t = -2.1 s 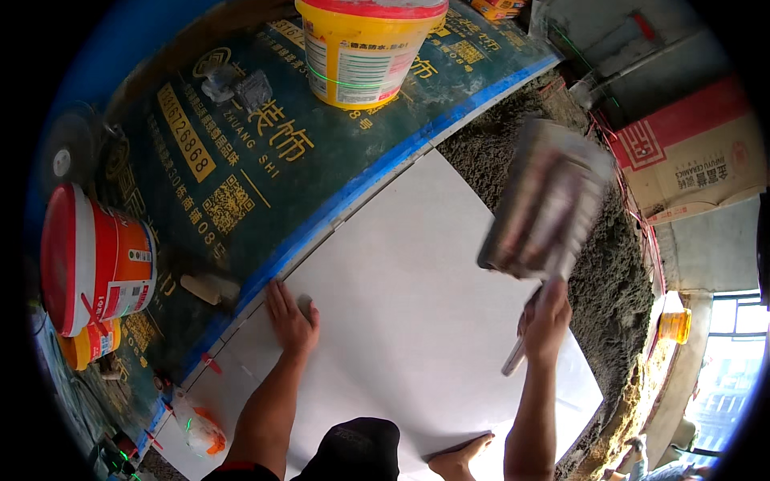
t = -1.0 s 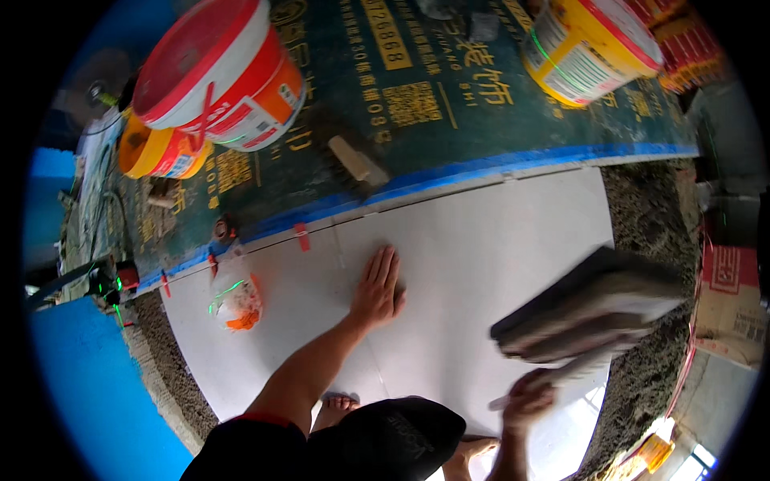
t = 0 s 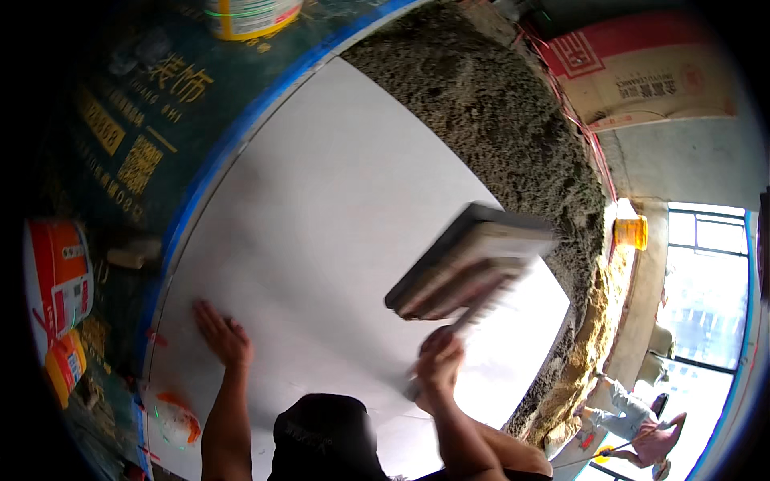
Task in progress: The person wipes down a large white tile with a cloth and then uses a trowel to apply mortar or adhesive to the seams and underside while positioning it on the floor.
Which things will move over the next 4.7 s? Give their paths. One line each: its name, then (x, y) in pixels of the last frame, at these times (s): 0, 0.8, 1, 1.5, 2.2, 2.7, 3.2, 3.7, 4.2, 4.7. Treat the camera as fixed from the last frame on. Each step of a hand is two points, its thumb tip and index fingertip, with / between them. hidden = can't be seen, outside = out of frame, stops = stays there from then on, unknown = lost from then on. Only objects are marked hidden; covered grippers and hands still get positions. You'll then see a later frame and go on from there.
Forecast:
red rubber tile beater with white handle: (467, 267) (494, 245) (505, 311) (490, 363) (478, 363) (467, 359) (510, 366) (525, 360) (549, 330) (542, 327)
left hand: (231, 320)/(205, 303) (220, 315)/(196, 295) (227, 310)/(205, 294) (265, 289)/(232, 283) (236, 266)/(210, 262) (290, 227)/(267, 229) (415, 271)/(395, 252) (409, 275)/(393, 258) (411, 279)/(400, 263) (411, 279)/(401, 261)
right hand: (440, 322)/(425, 335) (506, 281)/(490, 303) (483, 350)/(470, 355) (467, 398)/(449, 400) (480, 384)/(461, 396) (457, 381)/(434, 386) (504, 382)/(484, 385) (520, 374)/(505, 382) (549, 345)/(535, 353) (535, 338)/(518, 344)

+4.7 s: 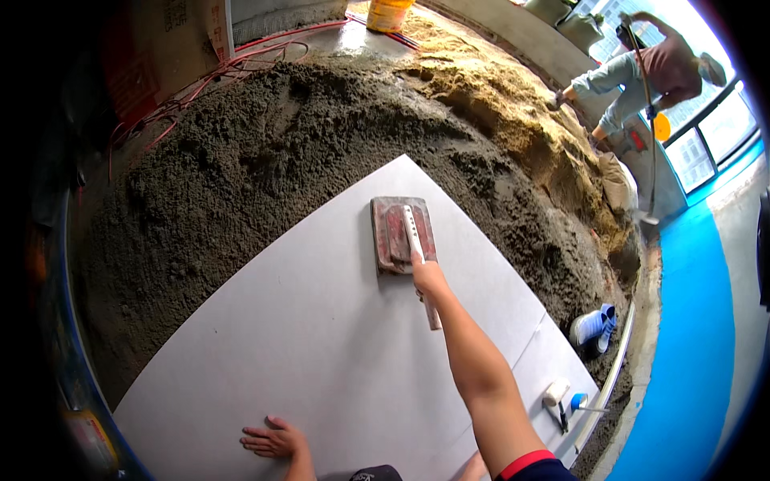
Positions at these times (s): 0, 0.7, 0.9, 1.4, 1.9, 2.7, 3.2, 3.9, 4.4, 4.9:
red rubber tile beater with white handle: (404, 236) (511, 280) (482, 327) (496, 337) (456, 345) (395, 382) (250, 222) (249, 326) (206, 280) (391, 277)
left hand: (266, 418)/(241, 430) (273, 406)/(244, 403) (278, 404)/(248, 400) (278, 402)/(249, 397) unknown
right hand: (414, 258)/(416, 283) (508, 339)/(496, 351) (507, 336)/(497, 361) (516, 343)/(502, 366) (466, 369)/(457, 385) (420, 406)/(428, 416) (281, 244)/(298, 269) (304, 392)/(320, 389) (241, 303)/(261, 322) (421, 293)/(424, 321)

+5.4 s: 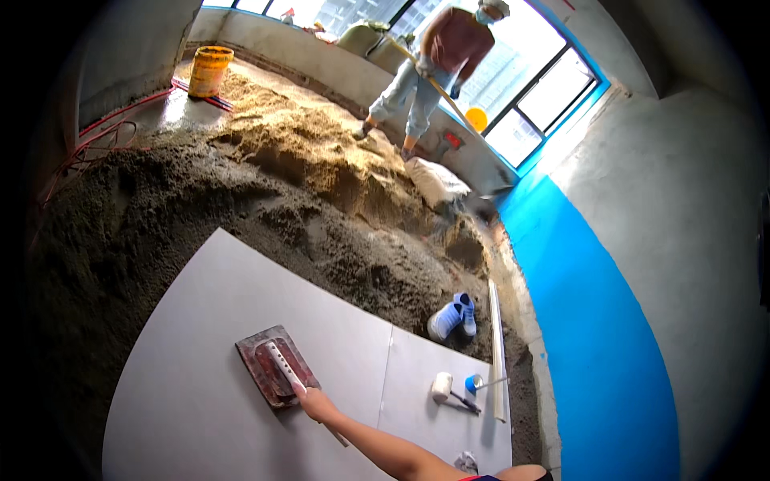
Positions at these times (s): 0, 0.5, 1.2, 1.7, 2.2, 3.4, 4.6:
red rubber tile beater with white handle: (278, 367) (298, 285) (355, 300) (328, 352) (244, 299) (229, 396) outside
right hand: (298, 385)/(305, 404) (345, 344)/(346, 362) (377, 349)/(375, 365) (353, 354)/(363, 380) (265, 300)/(276, 312) (272, 383)/(301, 394) outside

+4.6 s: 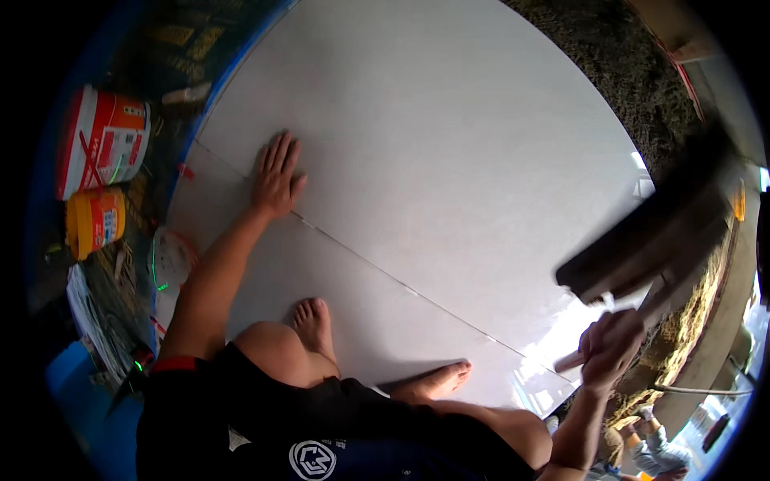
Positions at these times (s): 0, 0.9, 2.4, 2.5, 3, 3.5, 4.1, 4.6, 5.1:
red rubber tile beater with white handle: (656, 234) (731, 203) (643, 153) (720, 136) (689, 62) (638, 10) (672, 83) (542, 74) (446, 82)
left hand: (303, 174)/(296, 141) (370, 144)/(352, 107) (396, 101)/(386, 68) (390, 105)/(379, 71) unknown
right hand: (641, 321)/(606, 328) (709, 320)/(681, 315) (661, 180)/(647, 202) (712, 190)/(690, 200) (698, 126)/(679, 148) (667, 74)/(656, 105) (668, 181)/(643, 180) (610, 170)/(578, 199) (537, 187)/(516, 242)

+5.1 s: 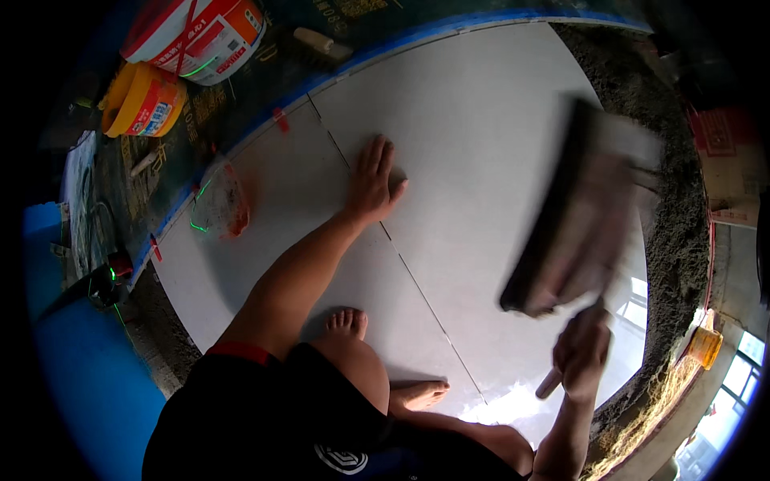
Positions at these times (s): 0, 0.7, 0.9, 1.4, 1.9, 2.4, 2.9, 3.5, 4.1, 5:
red rubber tile beater with white handle: (584, 214) (581, 273) (469, 242) (472, 223) (622, 202) (590, 136) (588, 115) (577, 57) (507, 110) (458, 147)
left hand: (405, 181)/(389, 146) (409, 176)/(387, 142) (401, 174)/(380, 143) (397, 183)/(371, 154) (419, 106)/(389, 80) (418, 95)/(389, 67) (417, 99)/(391, 71) (420, 97)/(390, 69) (431, 93)/(402, 68) (393, 175)/(364, 148)
right hand: (605, 316)/(572, 341) (554, 330)/(558, 337) (494, 295)/(493, 303) (490, 270)/(488, 283) (640, 279)/(619, 301) (621, 165)/(612, 191) (604, 130)/(592, 156) (617, 79)/(613, 107) (525, 140)/(517, 168) (482, 189)/(484, 207)

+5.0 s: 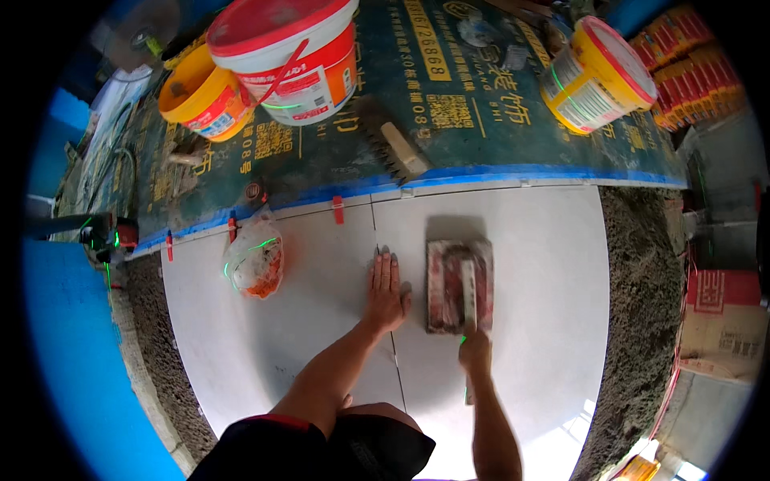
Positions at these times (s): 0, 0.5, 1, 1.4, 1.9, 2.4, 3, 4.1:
red rubber tile beater with white handle: (460, 286) (453, 273) (462, 270) (452, 251) (471, 317) (474, 356) (648, 420) (656, 259)
left hand: (398, 294)/(381, 263) (402, 291)/(387, 257) (396, 295)/(379, 262) (387, 247)/(391, 231) (387, 195)/(388, 190) (409, 213)/(415, 196) (468, 229)/(455, 194) (458, 231)/(449, 195)
right hand: (467, 329)/(463, 343) (471, 306)/(469, 316) (475, 303)/(474, 317) (464, 282)/(460, 298) (470, 353)/(457, 367) (464, 387)/(449, 405) (604, 460)/(590, 452) (636, 306)/(612, 314)

